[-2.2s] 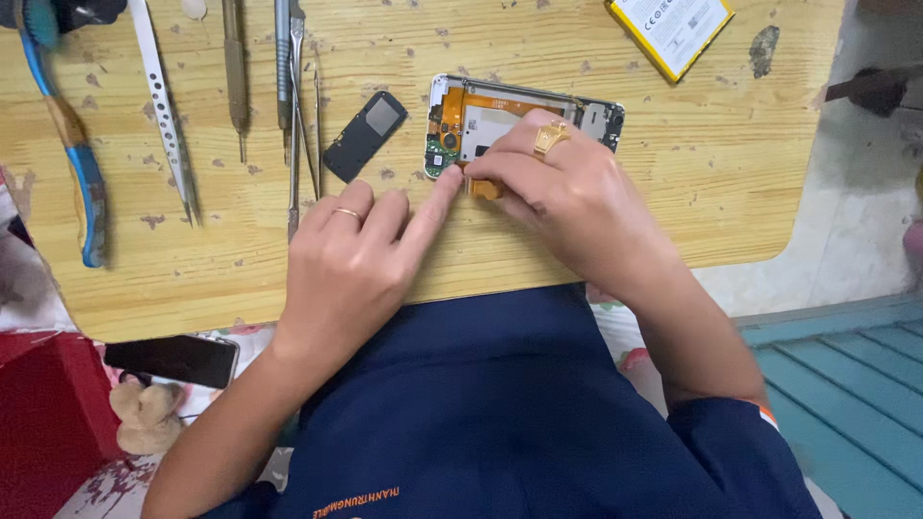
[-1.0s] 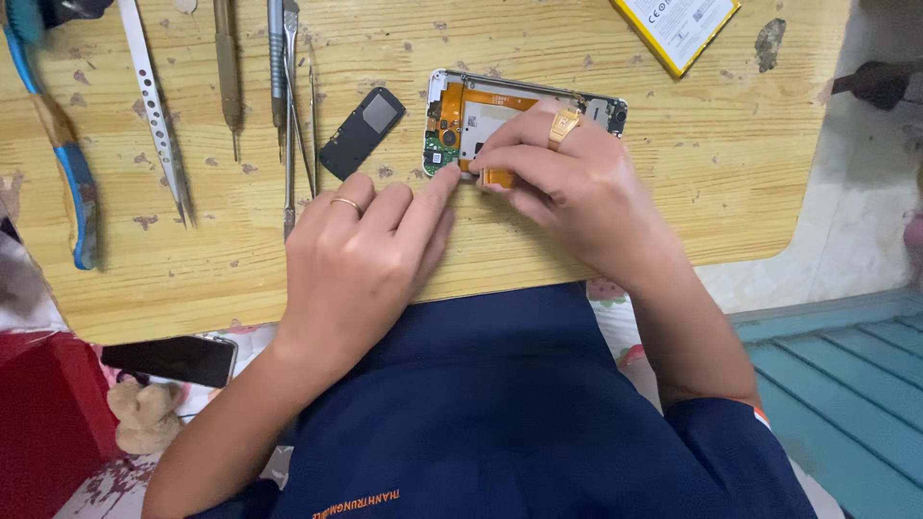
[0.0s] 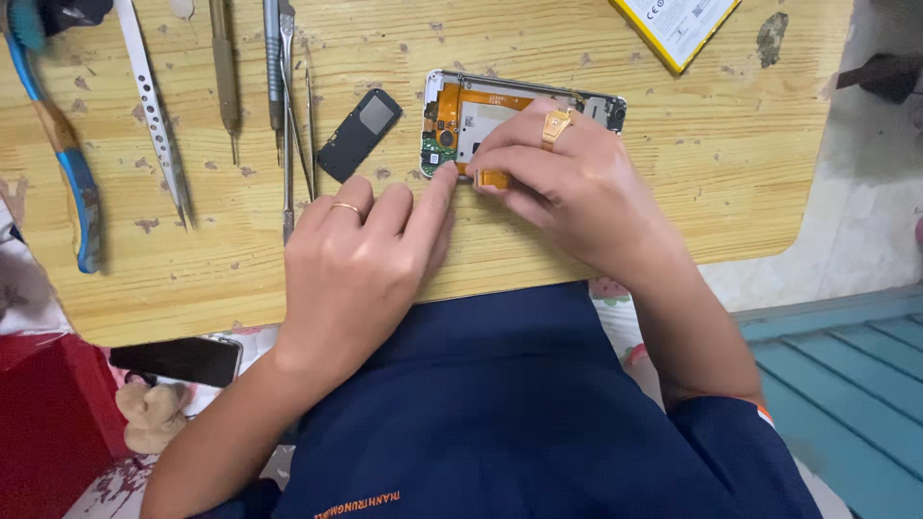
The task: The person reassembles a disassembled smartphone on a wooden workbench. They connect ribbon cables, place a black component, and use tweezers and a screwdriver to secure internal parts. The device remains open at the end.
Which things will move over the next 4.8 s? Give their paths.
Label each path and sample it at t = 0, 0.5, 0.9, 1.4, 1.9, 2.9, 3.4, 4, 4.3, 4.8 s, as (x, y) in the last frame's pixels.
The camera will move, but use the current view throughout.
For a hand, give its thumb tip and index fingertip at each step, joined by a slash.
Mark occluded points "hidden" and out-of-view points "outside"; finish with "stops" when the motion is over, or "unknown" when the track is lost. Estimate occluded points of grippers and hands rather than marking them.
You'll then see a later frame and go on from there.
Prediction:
black speaker cover: (358, 134) (358, 134) (358, 134) (358, 134) (358, 134) (379, 164) (408, 195) (407, 205) (408, 226) (405, 221)
perforated silver tweezers: (153, 112) (153, 112) (153, 112) (153, 112) (153, 112) (153, 112) (153, 112) (153, 112) (173, 148) (38, 59)
left hand: (442, 187)/(448, 173) (437, 188)/(450, 169) (443, 190)/(450, 174) (423, 204)/(454, 173) (381, 135)/(358, 112) (374, 211)/(396, 121) (419, 254)/(364, 157) (403, 234)/(379, 205) (407, 263)/(394, 211) (416, 261)/(400, 196)
right hand: (475, 169)/(476, 170) (475, 165)/(473, 166) (472, 172)/(473, 167) (486, 172)/(491, 168) (477, 181)/(489, 181) (476, 182)/(477, 128) (480, 187)/(482, 134) (445, 110)/(432, 104) (166, 120)/(202, 134) (272, 77)/(278, 89)

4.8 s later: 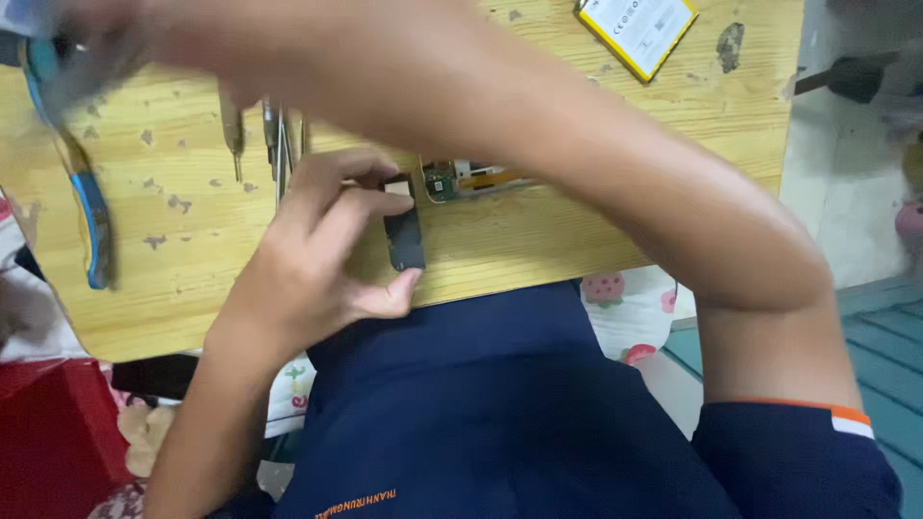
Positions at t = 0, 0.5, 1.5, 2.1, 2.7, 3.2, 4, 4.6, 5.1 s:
black speaker cover: (402, 223) (410, 233) (424, 166) stops
perforated silver tweezers: (79, 79) (668, 14) (525, 106) (506, 93) (511, 94) (507, 98) (559, 128) (514, 171) (517, 164)
left hand: (414, 262)/(397, 199) (385, 274)/(398, 217) (436, 202)/(410, 149) (433, 202)/(405, 152) (433, 203)/(399, 150) (432, 201)/(400, 150) (434, 198)/(397, 153) (429, 201)/(400, 150) (430, 200)/(403, 145)
right hand: (278, 91)/(283, 102) outside/(667, 3) (482, 117)/(478, 108) (476, 89)/(479, 106) (483, 84)/(483, 111) (480, 88)/(477, 115) (531, 120)/(540, 112) (495, 163)/(523, 161) (493, 149)/(520, 154)

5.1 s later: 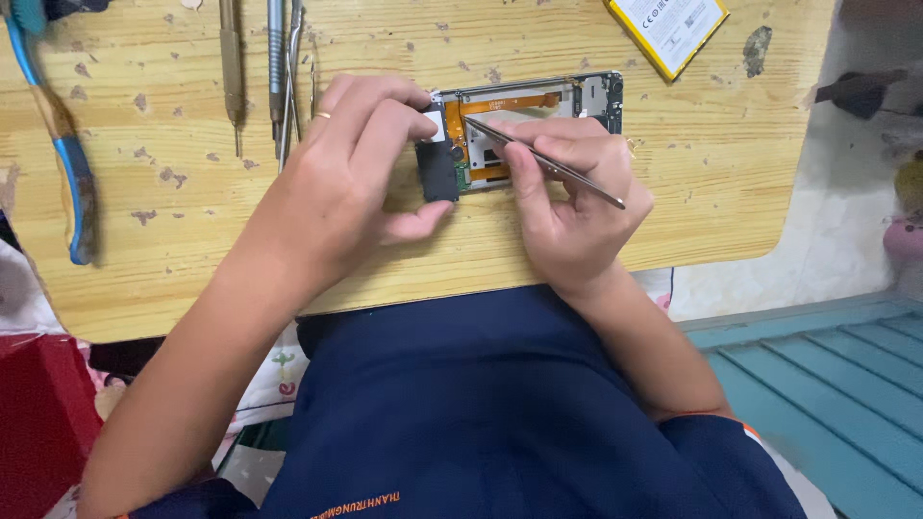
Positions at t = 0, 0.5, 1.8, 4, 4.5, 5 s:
black speaker cover: (436, 154) (447, 145) (455, 145) stops
perforated silver tweezers: (545, 161) (565, 156) (571, 155) (293, 40) stops
left hand: (441, 192)/(419, 134) (453, 189)/(440, 141) (466, 194)/(450, 140) (456, 188)/(438, 153) (459, 176)/(448, 148) (457, 181)/(430, 165)

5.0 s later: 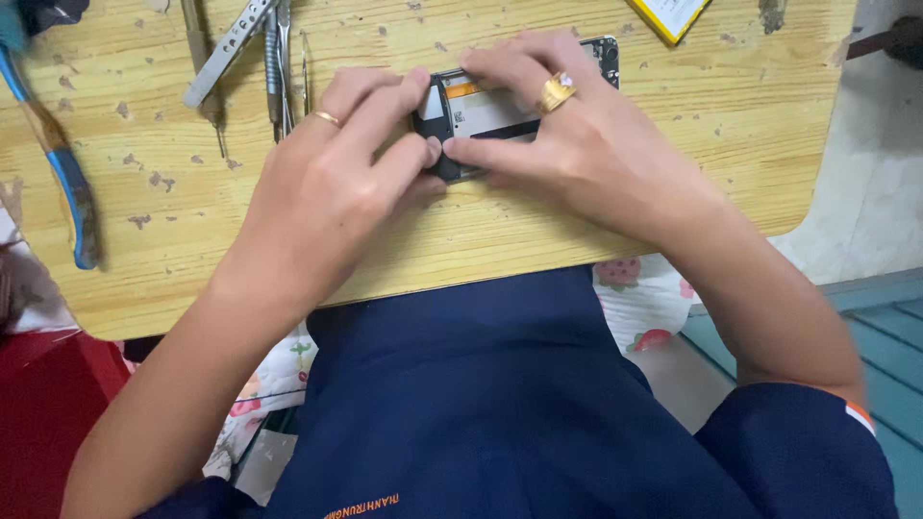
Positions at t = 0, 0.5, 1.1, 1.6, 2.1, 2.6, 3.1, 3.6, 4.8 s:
opened smartphone: (519, 111) (521, 116) (493, 105) (494, 120) (528, 151) (534, 189) (498, 158) (485, 177) (454, 145)
black speaker cover: (436, 130) (437, 127) (473, 30) (480, 56) (487, 64) (463, 122) (459, 69) (497, 110) hidden
left hand: (440, 165)/(408, 150) (436, 168)/(412, 47) (443, 92)/(440, 49) (455, 106)/(417, 108) (469, 126)/(442, 96) (406, 127)/(425, 143) (417, 130)/(419, 63) (436, 140)/(435, 80) (476, 123)/(466, 131)
right hand: (477, 152)/(455, 146) (480, 147)/(473, 98) (494, 35)/(497, 40) (523, 33)/(532, 70) (509, 27)/(485, 75) (470, 88)/(475, 133) (478, 43)/(476, 64) (468, 126)/(486, 112) (512, 147)/(498, 122)

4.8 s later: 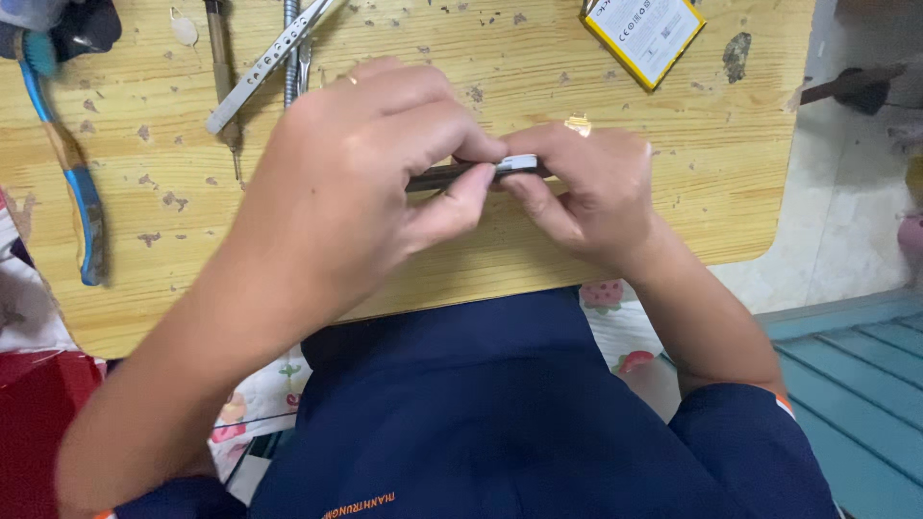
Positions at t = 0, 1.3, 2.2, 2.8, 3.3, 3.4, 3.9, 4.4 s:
opened smartphone: (464, 174) hidden (488, 148) (492, 203) (484, 212) (479, 208) (474, 207) (473, 199)
black speaker cover: hidden hidden hidden (493, 93) (481, 121) (477, 121) (472, 128) (474, 114)
left hand: (486, 156)/(478, 162) (468, 151)/(479, 167) (509, 137)/(458, 147) (445, 103)/(465, 66) (440, 126)/(454, 98) (450, 150)/(457, 100) (460, 152)/(463, 108) (455, 140)/(455, 92)
right hand: (512, 177)/(499, 154) (532, 155)/(522, 145) (518, 145)/(503, 133) (534, 68)/(535, 134) (520, 89)/(556, 152) (520, 91)/(549, 152) (511, 100)/(510, 150) (504, 127)/(478, 87)

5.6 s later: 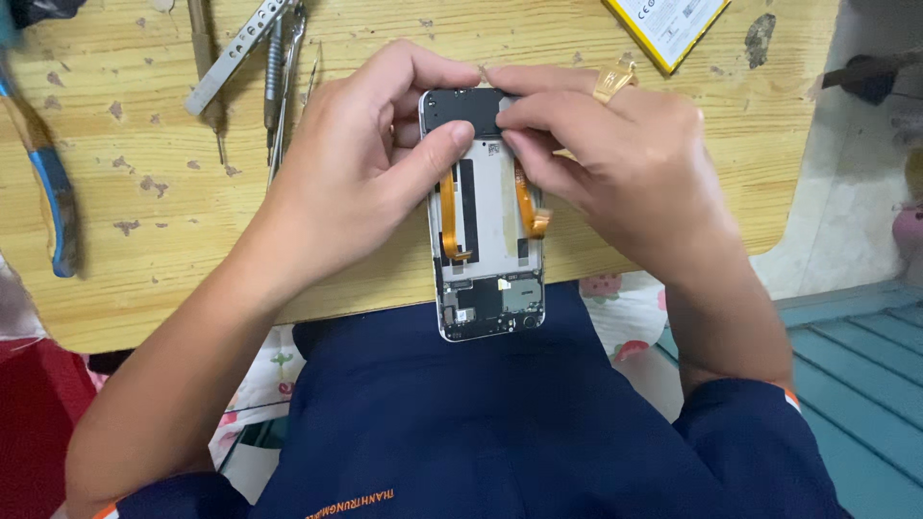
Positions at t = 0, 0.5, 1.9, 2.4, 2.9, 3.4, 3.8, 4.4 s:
opened smartphone: (485, 213) (480, 214) (497, 182) (495, 195) (486, 210) (506, 209) (518, 237) (522, 243)
black speaker cover: (475, 114) (470, 115) (483, 88) (478, 103) (467, 127) (463, 132) (456, 149) (460, 159)
left hand: (466, 129)/(474, 87) (467, 131)/(470, 89) (468, 122)/(466, 56) (464, 136)/(460, 92) (464, 149)/(446, 118) (469, 148)/(434, 129) (465, 164)/(433, 156) (472, 174)/(423, 160)
right hand: (511, 121)/(512, 118) (514, 129)/(538, 141) (509, 104)/(507, 40) (517, 102)/(491, 53) (504, 126)/(479, 70) (495, 164)/(466, 77) (496, 187)/(452, 91) (495, 196)/(451, 104)

